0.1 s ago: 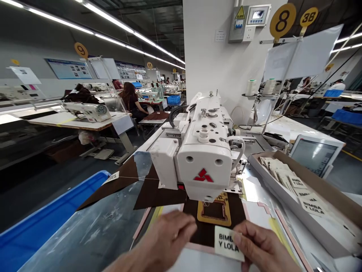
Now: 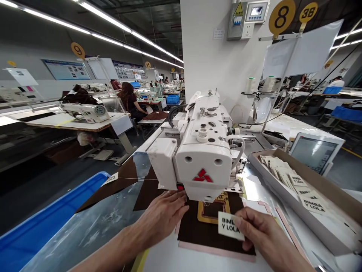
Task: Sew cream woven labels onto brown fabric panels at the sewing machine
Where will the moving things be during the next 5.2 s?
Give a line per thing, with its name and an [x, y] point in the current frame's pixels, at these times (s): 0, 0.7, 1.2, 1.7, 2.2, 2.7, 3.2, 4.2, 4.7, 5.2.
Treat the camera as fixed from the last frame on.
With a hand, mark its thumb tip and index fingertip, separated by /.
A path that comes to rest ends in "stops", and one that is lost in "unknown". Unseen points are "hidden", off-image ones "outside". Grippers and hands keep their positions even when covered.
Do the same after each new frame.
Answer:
cream woven BIMBA Y LOLA label: [231, 226] [218, 208] [213, 208] [214, 210] [213, 209] [207, 209] stops
brown fabric panel with label: [149, 191] [141, 193] [147, 190] stops
left hand: [190, 210]/[193, 209] [172, 205]/[172, 197] [189, 219]/[191, 205] [207, 242]/[211, 216] [208, 242]/[212, 214] [208, 237]/[212, 217] [209, 241]/[211, 216] [202, 232]/[210, 216] [203, 236]/[209, 215] [191, 244]/[202, 217]
right hand: [234, 216]/[235, 233] [220, 200]/[221, 209] [218, 201]/[222, 211] [224, 206]/[218, 207] [222, 219]/[216, 217] [216, 218]/[209, 215] [216, 217]/[210, 216] unknown

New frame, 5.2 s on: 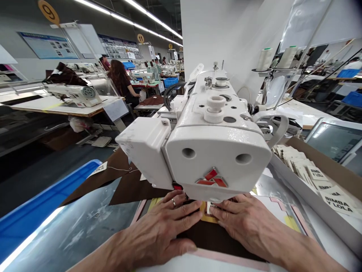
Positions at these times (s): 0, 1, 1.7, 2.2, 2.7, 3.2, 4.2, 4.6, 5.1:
cream woven BIMBA Y LOLA label: [210, 207] [210, 207] [209, 205] [211, 200] [214, 199] [198, 202] stops
brown fabric panel: [213, 229] [209, 230] [208, 226] [209, 213] [212, 215] [198, 225] [200, 226] stops
left hand: [191, 245]/[204, 215] [193, 247]/[206, 213] [193, 237]/[206, 210] [193, 221]/[204, 201] [192, 222]/[204, 202] [176, 232]/[192, 210] [197, 227]/[208, 211] stops
right hand: [221, 220]/[210, 215] [218, 225]/[209, 214] [219, 218]/[211, 213] [220, 206]/[220, 210] [233, 213]/[225, 205] [215, 235]/[206, 217] [207, 235]/[203, 217] stops

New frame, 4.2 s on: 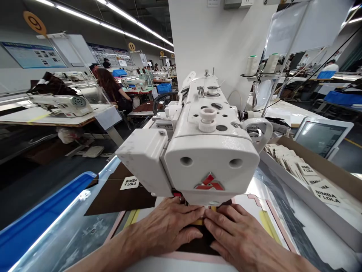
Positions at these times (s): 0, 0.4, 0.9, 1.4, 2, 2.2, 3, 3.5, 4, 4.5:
brown fabric panel: [201, 231] [202, 230] [203, 232] [200, 233] [202, 230] [203, 230] [208, 231] [209, 230] [210, 225] [208, 215]
left hand: [199, 233]/[209, 215] [198, 234]/[208, 217] [200, 232]/[210, 218] [195, 228]/[205, 215] [199, 239]/[210, 216] [199, 240]/[210, 217] [197, 238]/[210, 213] [193, 236]/[208, 213] [193, 229]/[207, 209] [192, 223]/[202, 210]
right hand: [209, 240]/[204, 221] [209, 240]/[203, 221] [210, 238]/[203, 222] [211, 239]/[207, 220] [205, 236]/[205, 216] [205, 234]/[205, 215] [251, 241]/[240, 229] [253, 234]/[243, 226] [257, 230]/[247, 222] [257, 227]/[248, 219]

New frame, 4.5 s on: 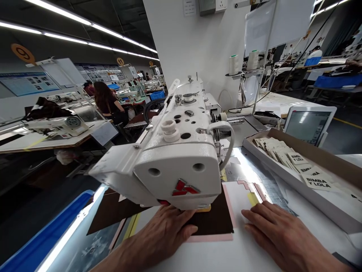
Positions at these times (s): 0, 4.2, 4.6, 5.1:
brown fabric panel: [205, 219] outside stops
brown fabric panel with label: [116, 211] outside outside outside
left hand: [190, 229]/[198, 215] outside outside outside
right hand: [251, 224]/[243, 218] outside outside outside

